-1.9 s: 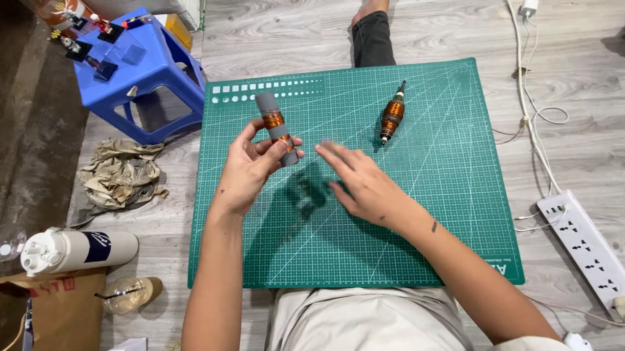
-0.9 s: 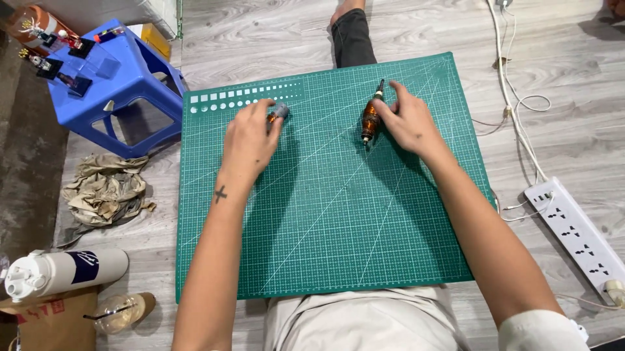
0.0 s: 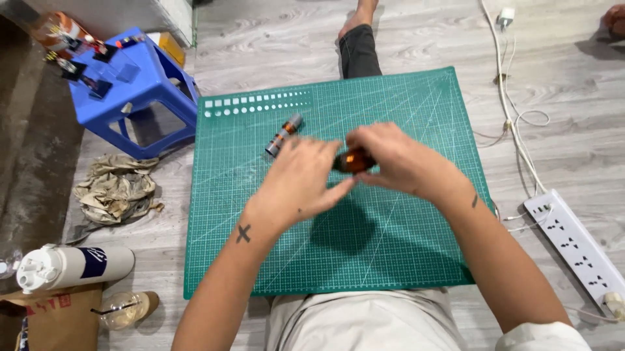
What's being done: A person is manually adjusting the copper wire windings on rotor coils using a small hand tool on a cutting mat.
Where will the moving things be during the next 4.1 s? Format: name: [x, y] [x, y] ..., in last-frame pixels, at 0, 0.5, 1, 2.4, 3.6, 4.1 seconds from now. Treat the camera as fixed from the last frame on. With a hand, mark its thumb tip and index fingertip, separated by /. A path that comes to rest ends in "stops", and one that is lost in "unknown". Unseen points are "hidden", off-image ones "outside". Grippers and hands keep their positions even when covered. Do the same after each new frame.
gray plastic tube wound with copper wire: [284, 136] [284, 136] [284, 136] [284, 136] [284, 136] [342, 121]
rotor with copper windings and metal shaft: [353, 161] [345, 195] [338, 195] [205, 151] [161, 260] [27, 322]
left hand: [351, 181]/[339, 146] [347, 195]/[338, 176] [334, 194]/[349, 182] [205, 151]/[226, 141] [175, 280]/[184, 234] [25, 319]/[46, 290]
right hand: [366, 176]/[354, 142] [359, 210]/[345, 151] [366, 206]/[344, 160] [390, 194]/[376, 191] [343, 100]/[335, 98] [349, 142]/[332, 131]

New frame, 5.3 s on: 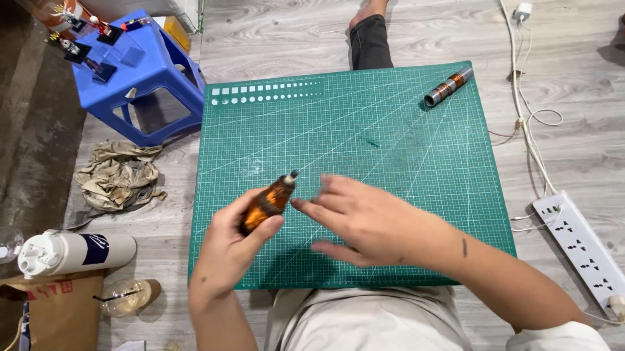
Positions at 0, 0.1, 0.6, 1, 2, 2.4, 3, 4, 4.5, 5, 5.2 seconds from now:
rotor with copper windings and metal shaft: [267, 206] [278, 197] [326, 202] [356, 239] [337, 218] [323, 201] [320, 198] [322, 206] [327, 199] [330, 193] [329, 190]
left hand: [280, 220]/[282, 196] [294, 211]/[293, 193] [317, 220]/[314, 192] [335, 253]/[343, 223] [322, 229]/[329, 208] [311, 215]/[315, 189] [311, 217]/[310, 188] [323, 229]/[330, 200] [333, 221]/[336, 192] [337, 213]/[336, 188] [337, 210]/[336, 186]
right hand: [315, 246]/[300, 201] [319, 231]/[309, 212] [357, 230]/[349, 237] [362, 187]/[350, 190] [364, 203]/[344, 206] [351, 243]/[337, 250] [348, 240]/[341, 248] [352, 205]/[339, 183] [351, 198]/[348, 197] [359, 191]/[359, 192] [359, 187]/[359, 191]

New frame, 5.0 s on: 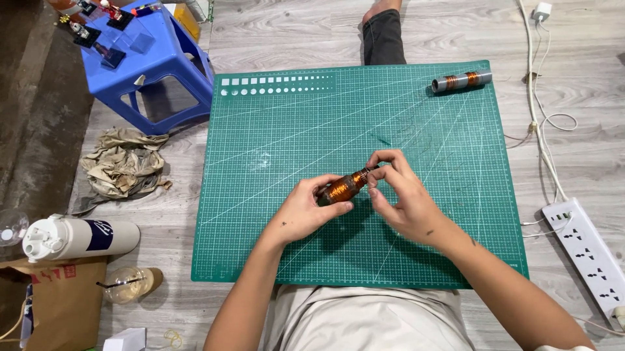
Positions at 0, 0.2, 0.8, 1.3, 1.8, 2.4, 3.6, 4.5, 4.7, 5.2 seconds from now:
rotor with copper windings and metal shaft: [342, 189] [340, 187] [351, 208] [339, 174] [340, 160] [356, 161] [365, 177] [346, 224] [339, 201] [342, 204]
left hand: [348, 210]/[348, 185] [348, 207]/[347, 183] [352, 229]/[360, 200] [350, 196]/[346, 164] [348, 172]/[336, 143] [354, 197]/[344, 141] [342, 171]/[348, 165] [337, 231]/[339, 231] [324, 210]/[329, 210] [336, 209]/[340, 213]
right hand: [372, 189]/[372, 190] [373, 184]/[373, 188] [367, 181]/[358, 161] [368, 192]/[358, 184] [353, 180]/[352, 169] [353, 174]/[360, 171] [373, 183]/[370, 160] [374, 172]/[358, 175] [372, 191]/[357, 191] [372, 197]/[359, 197]

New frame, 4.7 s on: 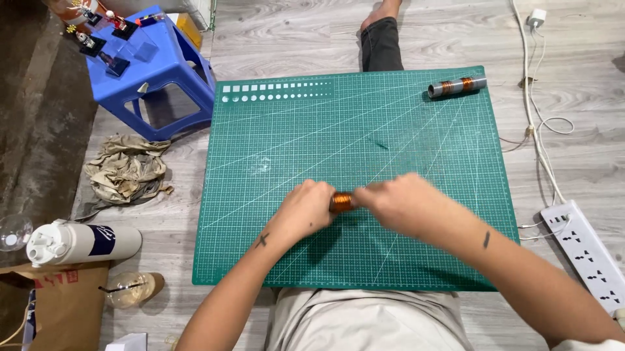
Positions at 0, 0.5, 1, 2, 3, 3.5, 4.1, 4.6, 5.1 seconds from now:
rotor with copper windings and metal shaft: [338, 203] [341, 205] [330, 197] [329, 188] [329, 187] [347, 211] [332, 177] [343, 214] [342, 179]
left hand: [323, 211]/[328, 211] [335, 210]/[339, 214] [359, 208]/[333, 214] [354, 199]/[332, 205] [353, 208]/[328, 203] [370, 233]/[343, 228] [354, 173]/[335, 195] [357, 230]/[343, 228] [356, 189]/[345, 186]
right hand: [370, 193]/[356, 193] [371, 199]/[358, 199] [372, 199]/[367, 213] [371, 200]/[362, 220] [363, 217]/[359, 225] [368, 208]/[384, 218] [364, 192]/[371, 203] [363, 187]/[369, 193] [356, 179]/[365, 182]

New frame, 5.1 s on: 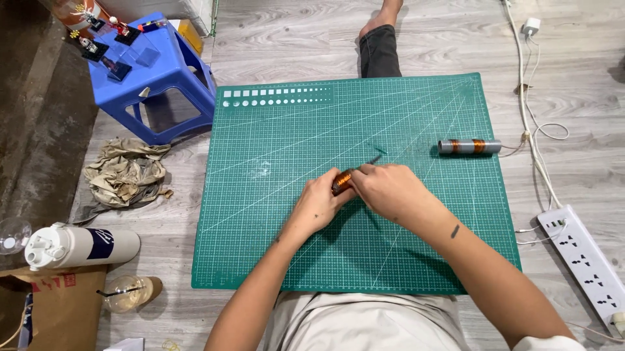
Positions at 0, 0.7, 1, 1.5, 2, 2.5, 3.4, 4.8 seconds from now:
gray plastic tube wound with copper wire: [469, 147] [469, 147] [459, 159] [442, 180] [487, 170] [517, 162] [417, 138] [417, 138]
rotor with copper windings and metal shaft: [341, 182] [339, 168] [316, 158] [261, 144] [241, 143] [236, 141] [244, 140] [345, 177]
loose coil of thin copper wire: hidden hidden hidden hidden [454, 170] [464, 161] [477, 307] [477, 307]
left hand: [355, 192]/[343, 189] [335, 155]/[348, 169] [314, 143]/[325, 149] [253, 133]/[267, 139] [227, 133]/[246, 139] [222, 134]/[243, 139] [229, 131]/[252, 136] [346, 170]/[353, 172]
right hand: [355, 182]/[364, 185] [348, 171]/[355, 171] [392, 170]/[396, 143] [446, 189]/[447, 174] [495, 171]/[493, 164] [525, 156]/[521, 162] [465, 140]/[466, 130] [605, 280]/[606, 279]

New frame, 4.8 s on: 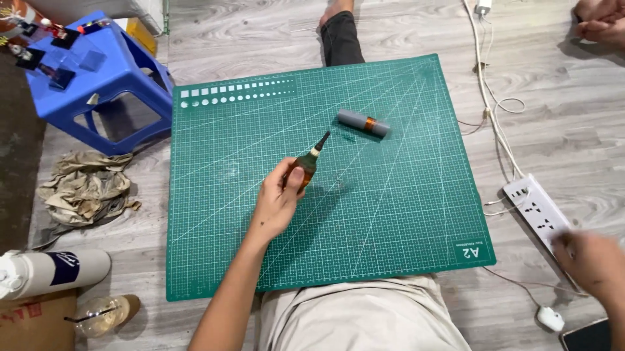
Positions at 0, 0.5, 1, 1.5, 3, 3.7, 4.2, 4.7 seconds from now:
rotor with copper windings and metal shaft: [302, 175] [295, 162] [293, 160] [288, 159] [286, 165] [298, 168] stops
left hand: [300, 168]/[311, 169] [289, 152]/[303, 155] [294, 152]/[296, 151] [296, 152]/[300, 149] [286, 151]/[295, 154] [304, 156]/[308, 160] stops
right hand: [559, 246]/[560, 245] [318, 182]/[323, 144] [312, 168]/[310, 161] [324, 163]/[319, 154] [355, 129]/[350, 133] [364, 126]/[366, 137] [352, 129]/[351, 109] [369, 124]/[354, 135]

